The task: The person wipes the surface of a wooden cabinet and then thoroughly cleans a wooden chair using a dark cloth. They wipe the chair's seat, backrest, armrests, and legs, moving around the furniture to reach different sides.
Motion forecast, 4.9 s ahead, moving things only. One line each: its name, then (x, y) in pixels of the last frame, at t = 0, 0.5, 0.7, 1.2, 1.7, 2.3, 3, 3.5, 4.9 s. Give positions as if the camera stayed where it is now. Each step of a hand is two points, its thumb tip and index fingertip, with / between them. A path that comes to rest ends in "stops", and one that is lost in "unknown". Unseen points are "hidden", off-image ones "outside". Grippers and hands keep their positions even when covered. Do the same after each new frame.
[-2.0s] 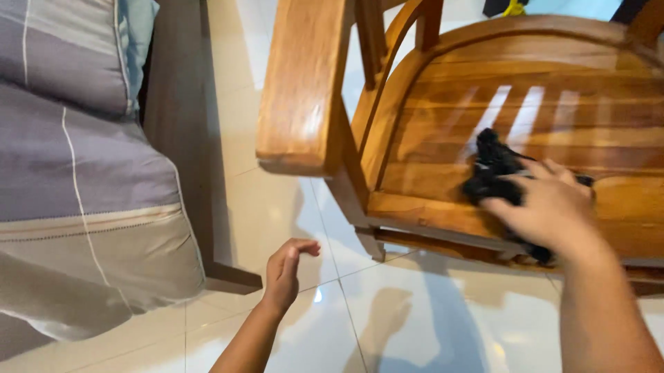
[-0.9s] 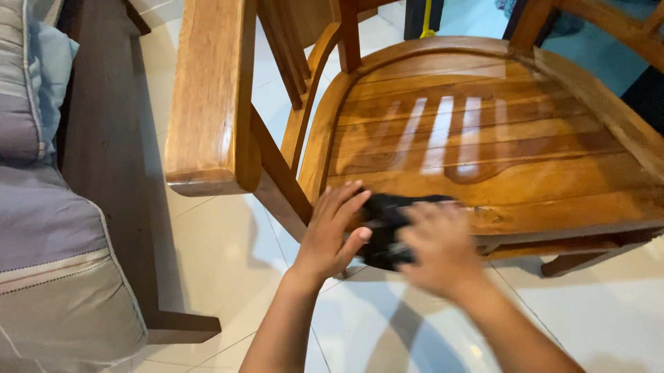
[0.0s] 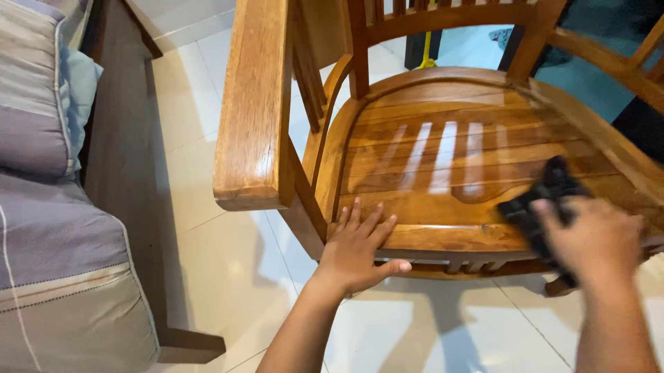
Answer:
dark checked cloth: (550, 212) (498, 221) (576, 207) (466, 221) (416, 236) (435, 235) (451, 260) (463, 247) (594, 269)
left hand: (409, 270)/(393, 216) (409, 268)/(393, 220) (410, 270)/(394, 219) (407, 264)/(389, 219) (383, 248)/(387, 217) (390, 245)/(389, 217) (398, 255)/(386, 217) (392, 255)/(383, 217) (390, 242)/(386, 209)
right hand: (526, 214)/(552, 208) (502, 233)/(517, 221) (553, 216)/(602, 191) (483, 250)/(494, 228) (405, 267)/(416, 229) (425, 260)/(443, 234) (463, 273)/(477, 256) (465, 264)/(473, 259) (574, 269)/(599, 264)

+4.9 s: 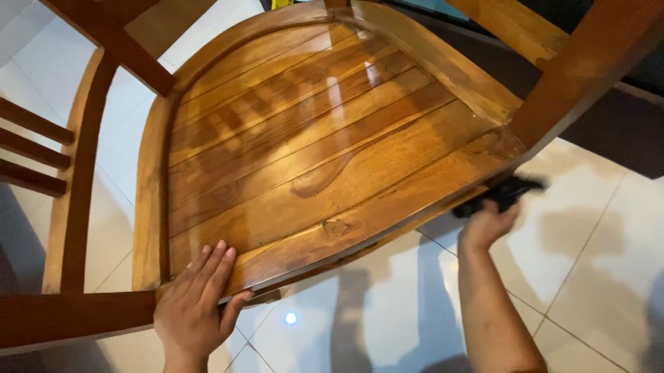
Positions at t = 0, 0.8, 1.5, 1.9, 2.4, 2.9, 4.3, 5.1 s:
dark checked cloth: (500, 195) (421, 242) (141, 283) (169, 288) (259, 278) (248, 280) (207, 286) (305, 274)
left hand: (251, 285)/(230, 247) (256, 314)/(235, 257) outside outside/(83, 354) (105, 372)/(107, 343) outside/(92, 349) (123, 368)/(118, 347) (176, 337)/(162, 323)
right hand: (483, 201)/(503, 187) (392, 250)/(423, 246) (143, 303)/(118, 306) (173, 320)/(162, 313) (269, 293)/(261, 289) (260, 296)/(248, 291) (206, 324)/(187, 311) (297, 295)/(294, 292)

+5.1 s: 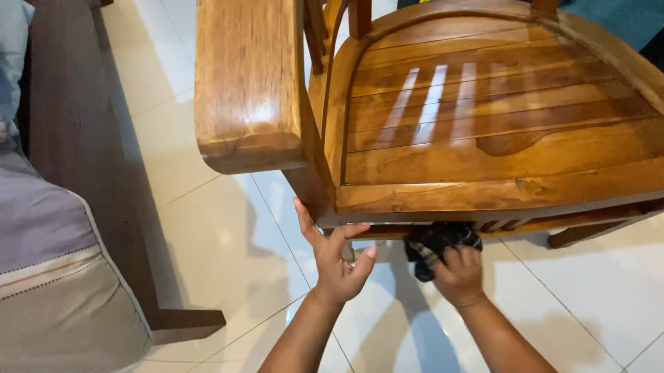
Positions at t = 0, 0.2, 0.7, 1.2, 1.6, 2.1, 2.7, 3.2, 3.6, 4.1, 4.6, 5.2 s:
dark checked cloth: (440, 245) (397, 241) (491, 241) (493, 249) (525, 260) (569, 289) (550, 264) (519, 270) (531, 261) (531, 268) (515, 265) (610, 238)
left hand: (371, 247)/(367, 230) (374, 252)/(368, 234) (375, 253)/(371, 234) (388, 260)/(384, 227) (424, 273)/(440, 251) (500, 262)/(494, 202) (498, 262)/(482, 194) (497, 259)/(480, 192) (492, 249)/(473, 184) (484, 228)/(466, 179) (483, 217)/(462, 175) (486, 212)/(463, 172)
right hand: (425, 261)/(424, 257) (396, 261)/(394, 258) (481, 239)/(488, 229) (483, 259)/(508, 243) (507, 269)/(529, 258) (552, 297)/(585, 283) (528, 265)/(564, 256) (517, 285)/(528, 264) (531, 276)/(546, 259) (527, 283)/(545, 256) (519, 280)/(528, 248) (588, 256)/(607, 233)

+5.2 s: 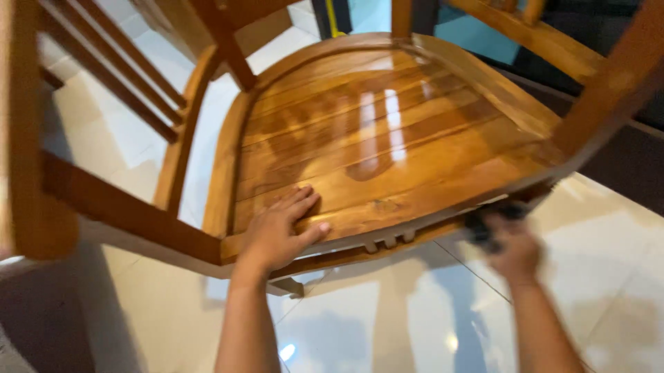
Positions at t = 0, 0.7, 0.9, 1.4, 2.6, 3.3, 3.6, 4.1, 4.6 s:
dark checked cloth: (492, 223) (532, 244) (588, 194) (534, 230) (394, 259) (307, 303) (244, 297) (280, 300) (395, 287)
left hand: (326, 228)/(313, 196) (327, 233)/(315, 209) (318, 237)/(310, 212) (323, 230)/(314, 203) (311, 234)/(302, 214) (296, 307)/(298, 278) (169, 365)/(165, 338) (95, 356)/(108, 337) (147, 257)/(174, 231)
right hand: (481, 242)/(487, 219) (535, 243)/(562, 234) (560, 212)/(599, 195) (518, 241)/(546, 230) (382, 273)/(387, 259) (294, 309)/(285, 296) (255, 316)/(235, 308) (286, 322)/(273, 312) (393, 281)/(397, 267)

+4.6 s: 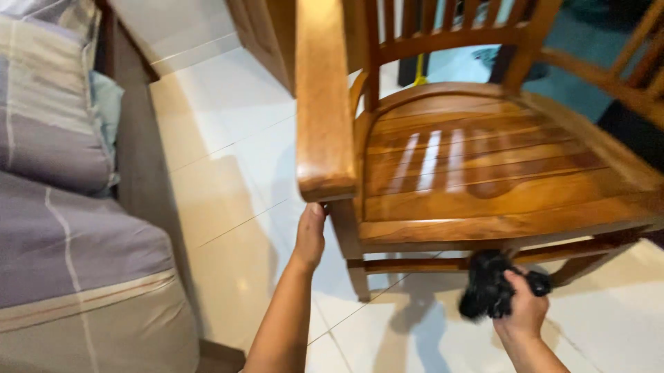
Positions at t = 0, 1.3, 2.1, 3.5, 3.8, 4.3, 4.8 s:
dark checked cloth: (496, 285) (599, 242) outside hidden outside (649, 234) (570, 256)
wooden armchair: (477, 166) (496, 163) (489, 170) (476, 179) (460, 180) (437, 168) (437, 168)
left hand: (316, 205)/(330, 190) (485, 300)/(471, 256) (528, 305)/(513, 271) (393, 123)/(375, 103) (384, 152)/(360, 130) (397, 215)/(359, 174) (389, 242)/(356, 202)
right hand: (495, 280)/(500, 267) (606, 220)/(605, 207) (650, 366)/outside unknown

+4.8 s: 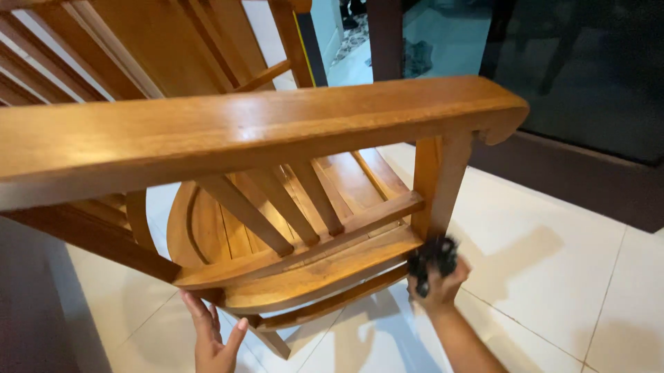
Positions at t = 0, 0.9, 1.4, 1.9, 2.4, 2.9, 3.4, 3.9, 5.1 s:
dark checked cloth: (433, 261) (421, 273) (429, 267) (406, 269) (236, 351) outside (173, 315) (249, 326) (308, 329)
left hand: (243, 320)/(182, 291) (244, 332)/(202, 293) (240, 334)/(199, 297) (224, 351)/(177, 316) outside/(127, 361) outside outside outside (200, 334)/(189, 311)
right hand: (417, 262)/(432, 250) (407, 277)/(433, 263) (424, 262)/(439, 254) (374, 287)/(388, 269) (243, 372)/(232, 368) outside (167, 338)/(167, 327) (252, 344)/(250, 333) (313, 333)/(310, 323)

